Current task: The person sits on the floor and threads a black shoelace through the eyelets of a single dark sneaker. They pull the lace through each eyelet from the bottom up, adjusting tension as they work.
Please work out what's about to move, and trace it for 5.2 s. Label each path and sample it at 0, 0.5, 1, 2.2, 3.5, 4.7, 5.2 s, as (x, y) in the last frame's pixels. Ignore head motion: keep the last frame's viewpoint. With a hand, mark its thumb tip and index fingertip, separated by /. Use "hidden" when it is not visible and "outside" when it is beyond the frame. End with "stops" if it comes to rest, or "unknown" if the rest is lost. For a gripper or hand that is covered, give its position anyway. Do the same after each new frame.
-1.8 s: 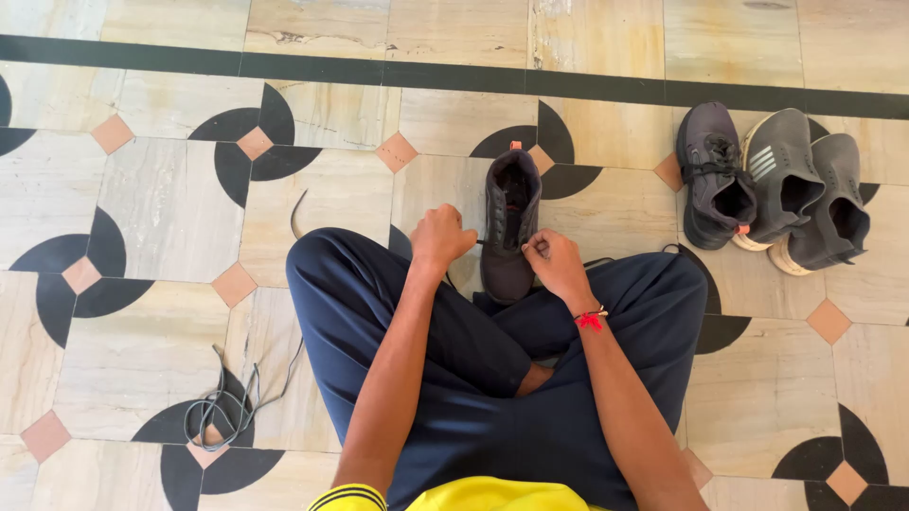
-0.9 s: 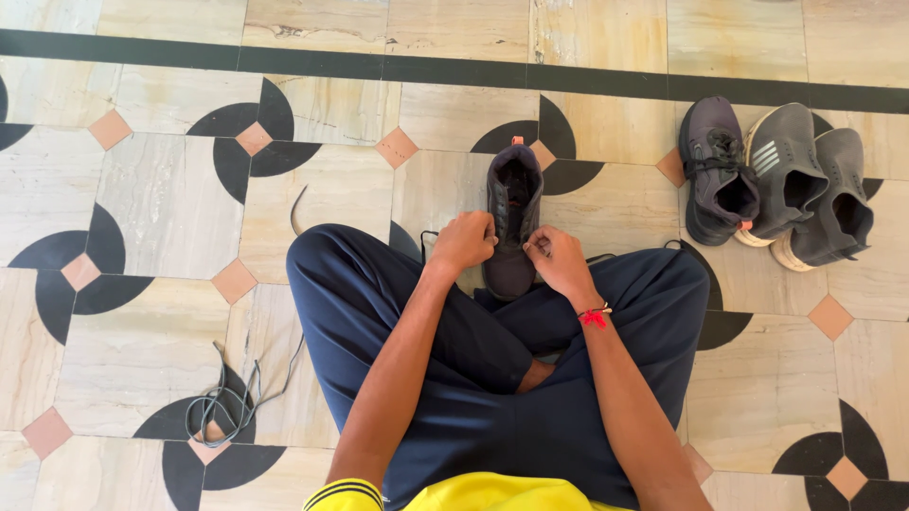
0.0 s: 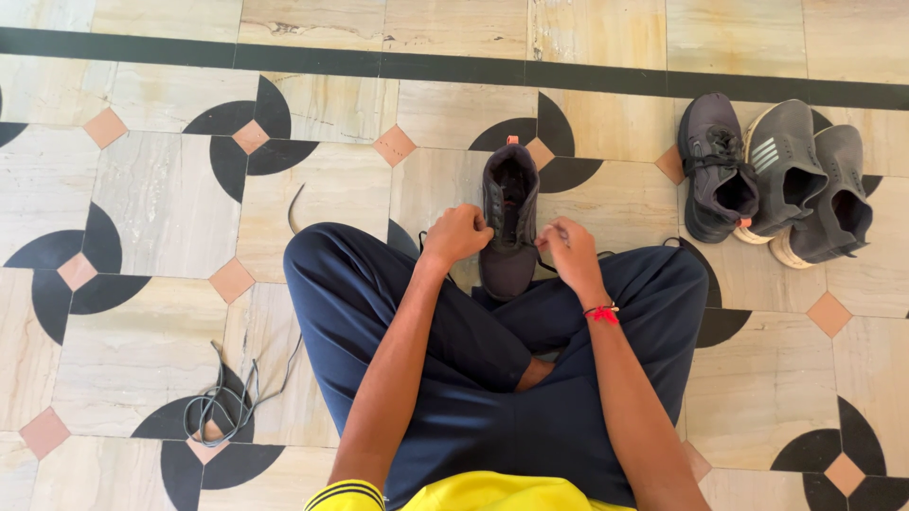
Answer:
left hand: (487, 233)/(478, 232) (493, 240)/(482, 241) (486, 242)/(478, 241) (485, 242)/(481, 240) (455, 221)/(448, 231) (200, 160)/(191, 183) (234, 168)/(232, 180)
right hand: (548, 228)/(541, 234) (525, 242)/(531, 247) (530, 242)/(531, 249) (537, 241)/(535, 246) (561, 244)/(567, 248) (885, 245)/(879, 274) (873, 268)/(874, 282)

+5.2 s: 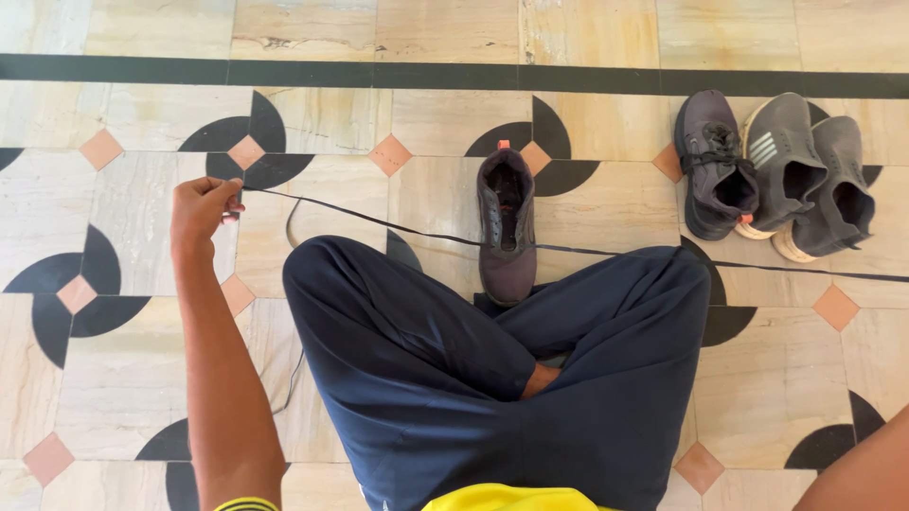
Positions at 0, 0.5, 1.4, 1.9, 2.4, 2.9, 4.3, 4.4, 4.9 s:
black shoelace: (486, 246) (480, 244) (432, 248) stops
left hand: (237, 182)/(236, 194) (369, 178)/(353, 160) (505, 247)/(484, 234) (504, 245)/(484, 242) (503, 244)/(483, 242) (490, 241)/(486, 236) (490, 242)/(489, 240) (494, 242)/(489, 240) (489, 239)/(481, 237)
right hand: (871, 262)/(872, 276) (825, 214)/(823, 222) (520, 235)/(521, 226) (511, 246)/(512, 237) (508, 239)/(507, 235) (509, 237)/(507, 234) (504, 244)/(503, 242) stops

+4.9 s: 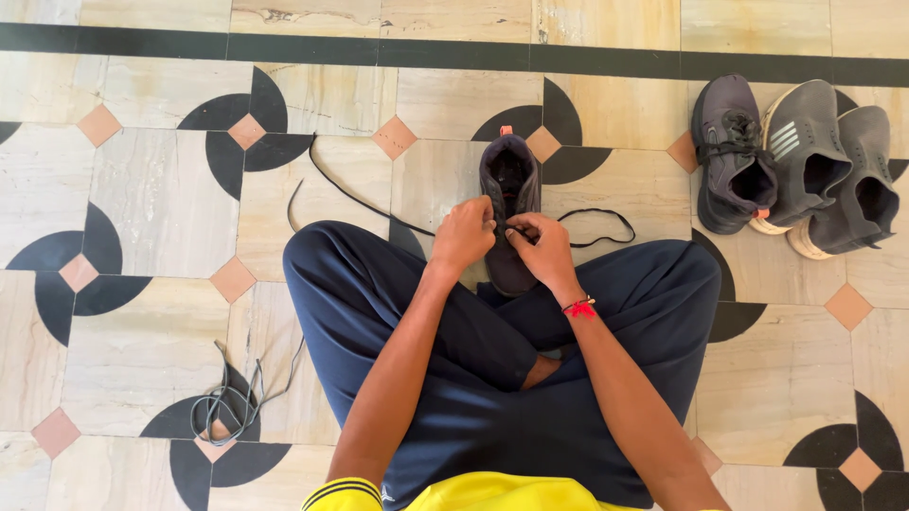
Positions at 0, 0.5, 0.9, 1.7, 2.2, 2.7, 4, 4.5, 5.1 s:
black shoelace: (430, 233) (431, 233) (421, 229) (451, 212) (429, 232) (430, 233) (466, 218) (422, 231) (457, 211)
left hand: (491, 224)/(483, 222) (490, 225)/(485, 223) (480, 222)/(476, 219) (396, 193)/(391, 191) (498, 224)/(485, 218) (493, 227)/(483, 228) (455, 207)/(452, 193) (486, 224)/(482, 225) (427, 204)/(430, 206)
right hand: (510, 234)/(511, 224) (496, 238)/(501, 209) (491, 235)/(497, 209) (489, 234)/(496, 209) (518, 226)/(519, 216) (500, 234)/(512, 223) stops

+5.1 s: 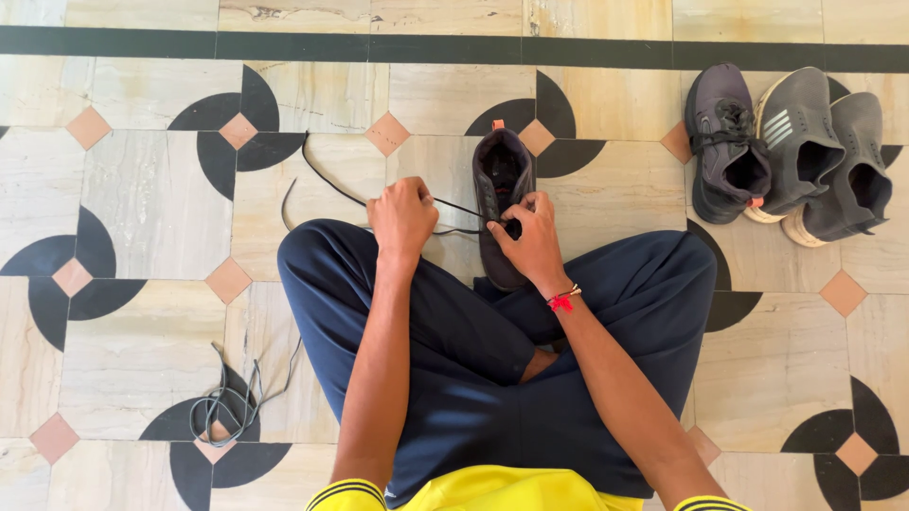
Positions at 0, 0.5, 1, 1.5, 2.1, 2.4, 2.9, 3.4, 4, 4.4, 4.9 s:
black shoelace: (452, 206) (440, 199) (406, 214) (409, 221) (407, 222) (407, 223) (408, 223) (462, 210) (438, 201) (461, 216) (409, 220)
left hand: (421, 200)/(424, 201) (389, 180)/(389, 181) (471, 212)/(471, 193) (492, 228)/(481, 223) (491, 226)/(482, 219) (489, 226)/(486, 217) (487, 221)/(482, 219) (455, 205)/(454, 203) (402, 186)/(400, 184) (450, 208)/(451, 187) (490, 221)/(483, 220)
right hand: (490, 227)/(505, 221) (488, 228)/(504, 222) (516, 239)/(521, 215) (515, 230)/(520, 215) (500, 228)/(504, 218) (499, 228)/(503, 218) (493, 229)/(502, 217) (491, 229)/(503, 220) (490, 229)/(502, 223) (505, 241)/(507, 219) (520, 229)/(518, 219)

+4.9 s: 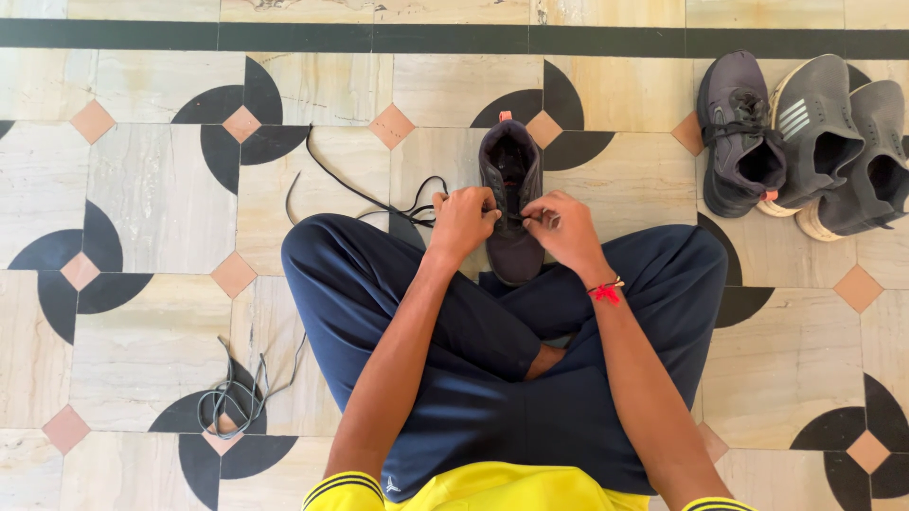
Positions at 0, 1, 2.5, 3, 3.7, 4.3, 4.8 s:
black shoelace: (415, 214) (415, 218) (416, 217) (417, 216) (411, 210) (450, 177) (404, 158)
left hand: (497, 216)/(490, 215) (484, 210)/(482, 209) (492, 212)/(488, 210) (492, 213)/(488, 211) (488, 203)/(477, 205) (434, 148)/(424, 161) (289, 85)/(288, 103)

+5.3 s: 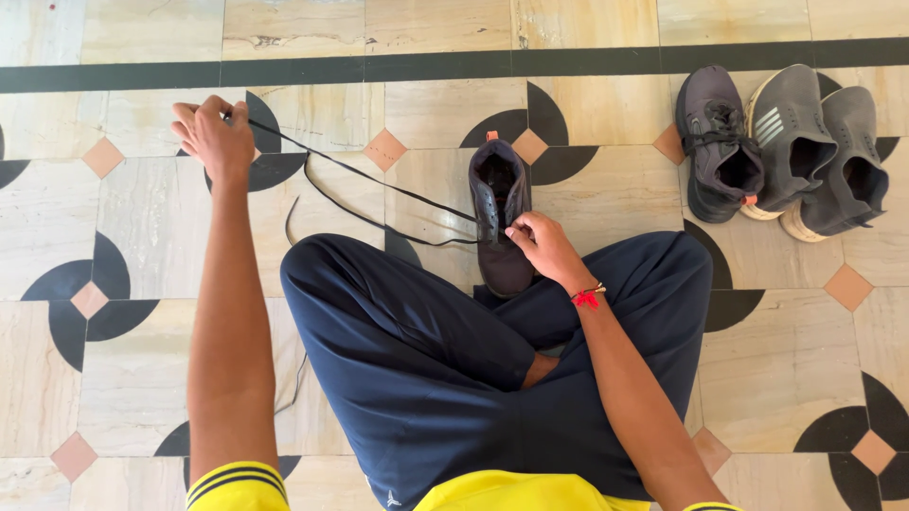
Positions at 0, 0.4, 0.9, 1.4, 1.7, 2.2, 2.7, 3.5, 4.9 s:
black shoelace: (389, 187) (394, 199) (390, 216) (394, 220) (401, 206) (425, 209) (413, 206) (461, 228) (436, 215)
left hand: (241, 109)/(236, 122) (311, 124)/(307, 120) (347, 190)/(337, 182) (369, 202)/(362, 203) (353, 165)/(349, 156) (432, 165)/(432, 153) (460, 250)/(465, 234) (462, 189)/(444, 186) (505, 225)/(505, 222)
right hand: (508, 232)/(518, 236) (506, 233)/(516, 237) (507, 232)/(517, 235) (507, 231)/(516, 235) (507, 230)/(517, 234) (513, 216)/(520, 222) (507, 223)/(523, 227) (512, 222)/(524, 223) (525, 214)/(523, 223)

